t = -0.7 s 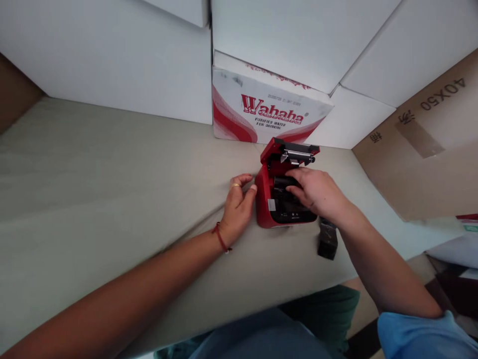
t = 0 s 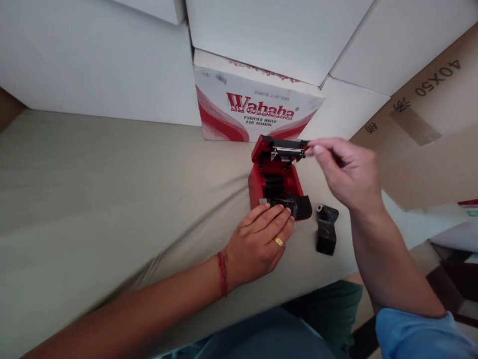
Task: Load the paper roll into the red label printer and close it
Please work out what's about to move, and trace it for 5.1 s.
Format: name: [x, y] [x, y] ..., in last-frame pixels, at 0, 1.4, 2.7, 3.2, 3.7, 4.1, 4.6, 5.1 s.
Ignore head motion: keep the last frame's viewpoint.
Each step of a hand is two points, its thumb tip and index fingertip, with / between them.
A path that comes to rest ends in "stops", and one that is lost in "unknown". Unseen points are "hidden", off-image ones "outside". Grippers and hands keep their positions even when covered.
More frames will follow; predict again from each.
red label printer: [279, 186] [285, 187] [276, 190] [284, 192] [284, 192] [284, 192] [284, 192] [290, 185]
black paper roll: [274, 186] [284, 207] [323, 196] [317, 232] stops
black paper roll: [327, 215] [327, 215] [327, 215] [327, 215] [349, 207] [273, 180] [277, 186] [281, 200]
left hand: [284, 235]/[294, 222] [262, 199]/[252, 166] [264, 202]/[255, 166] [262, 201]/[254, 166] [261, 200]/[255, 166] [267, 217]/[271, 191] [281, 236]/[307, 216] [278, 237]/[305, 219]
right hand: [306, 150]/[298, 148] [307, 220]/[293, 214] [325, 204]/[312, 189] [325, 208]/[316, 200] [352, 217]/[335, 204] [276, 179]/[269, 178] [297, 165]/[286, 167] [302, 172]/[287, 176]

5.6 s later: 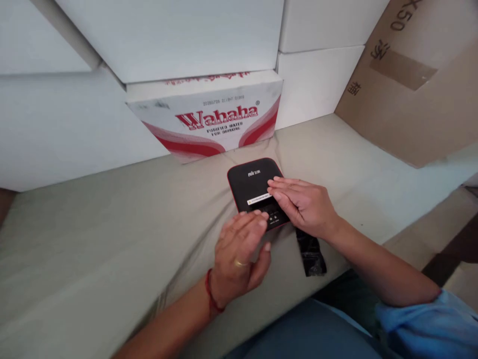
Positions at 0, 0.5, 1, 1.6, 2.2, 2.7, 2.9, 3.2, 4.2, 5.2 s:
black paper roll: [308, 242] [308, 242] [308, 242] [308, 242] [308, 242] [308, 242] [308, 242] [308, 242] [268, 182] [253, 193]
black paper roll: [258, 199] [255, 192] [255, 192] [255, 192] [259, 185] [257, 187] [260, 184] [279, 189] [325, 199] [325, 199]
left hand: [264, 240]/[271, 218] [245, 212]/[224, 180] [246, 214]/[229, 179] [245, 211]/[229, 179] [234, 214]/[227, 195] [232, 207]/[231, 193] [231, 207]/[232, 193] [231, 205]/[233, 192] [228, 210]/[228, 196] [277, 249]/[287, 232]
right hand: [275, 191]/[262, 190] [283, 217]/[270, 214] [262, 223]/[255, 200] [288, 217]/[274, 216] [265, 184]/[255, 178] [263, 186]/[256, 182] [265, 189]/[259, 179] unknown

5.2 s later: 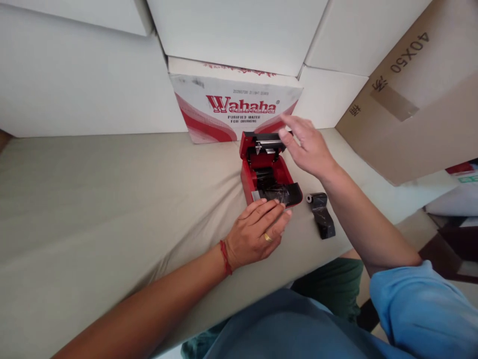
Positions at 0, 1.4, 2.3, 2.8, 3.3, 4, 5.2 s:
black paper roll: [265, 178] [276, 195] [276, 195] [265, 183] [308, 203] stops
black paper roll: [317, 201] [317, 201] [317, 201] [317, 201] [317, 201] [347, 205] [269, 179]
left hand: [280, 230]/[294, 212] [256, 193]/[245, 168] [253, 193]/[246, 174] [249, 191]/[244, 174] [248, 190]/[244, 175] [247, 194]/[244, 177] [273, 218]/[287, 207]
right hand: [281, 131]/[272, 122] [297, 208]/[285, 202] [289, 175]/[280, 180] [260, 175]/[262, 178] [303, 201]/[304, 199] [329, 200]/[322, 189] [283, 136]/[271, 132]

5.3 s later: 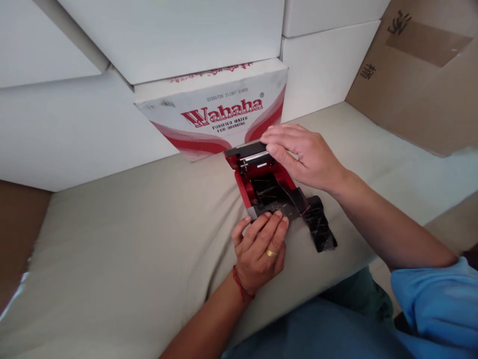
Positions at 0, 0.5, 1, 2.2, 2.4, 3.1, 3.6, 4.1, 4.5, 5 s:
black paper roll: [314, 208] [314, 208] [314, 208] [314, 208] [314, 208] [314, 208] [315, 198] [351, 202] [265, 181] [261, 185]
black paper roll: [266, 188] [270, 207] [272, 209] [272, 209] [264, 191] [304, 169] [329, 211] stops
left hand: [275, 235]/[288, 221] [274, 236]/[288, 220] [244, 228]/[227, 205] [247, 212]/[232, 183] [246, 212]/[235, 183] [246, 210]/[237, 183] [247, 209]/[238, 183] [247, 209]/[238, 183] [249, 209]/[239, 183] [272, 231]/[274, 207]
right hand: [264, 150]/[255, 148] [281, 196]/[274, 193] [281, 198]/[273, 195] [276, 182]/[271, 188] [267, 181]/[262, 188] [304, 175]/[297, 164] [312, 192]/[303, 188] [342, 203]/[329, 197] [269, 183]/[262, 178] [262, 181]/[256, 182]

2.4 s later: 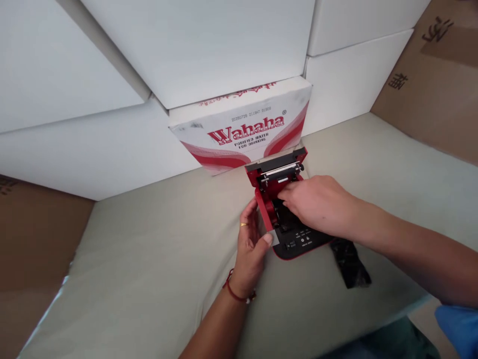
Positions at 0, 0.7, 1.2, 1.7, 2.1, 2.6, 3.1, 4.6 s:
black paper roll: [345, 251] [345, 251] [342, 222] [397, 241] [285, 202] [280, 205] [286, 211] [302, 233]
black paper roll: [286, 210] [339, 195] [376, 253] stops
left hand: [269, 235]/[257, 201] [269, 233]/[258, 200] [269, 231]/[259, 200] [270, 232]/[259, 200] [272, 231]/[260, 200] [297, 259]/[301, 234] [301, 257]/[320, 243] [274, 235]/[254, 201]
right hand: [290, 200]/[284, 206] [338, 201]/[326, 185] [339, 213]/[327, 207] [385, 238]/[365, 225] [292, 202]/[284, 195] [285, 200]/[278, 200] [294, 162]/[282, 150] [328, 256]/[312, 243]

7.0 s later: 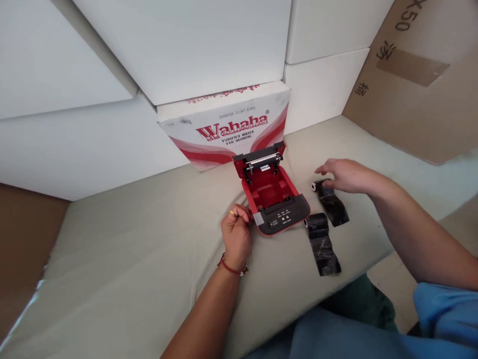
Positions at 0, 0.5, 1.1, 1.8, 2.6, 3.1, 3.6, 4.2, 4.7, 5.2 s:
black paper roll: [323, 187] [369, 208] [269, 190] [272, 196] [274, 210] [283, 214] [283, 214] [273, 196] [337, 185] [332, 207]
left hand: [250, 217]/[246, 222] [245, 212]/[246, 217] [285, 238]/[295, 226] [285, 238]/[296, 226] [281, 240]/[293, 225] [256, 215]/[236, 182] [259, 214]/[237, 180] [247, 200]/[244, 185] stops
right hand: [323, 184]/[314, 178] [338, 201]/[328, 185] [272, 190]/[262, 188] [269, 158]/[262, 163] [288, 210]/[278, 204] [302, 229]/[291, 220] [303, 237]/[290, 222] [278, 189]/[272, 193] [338, 192]/[326, 188] [321, 222]/[308, 215]

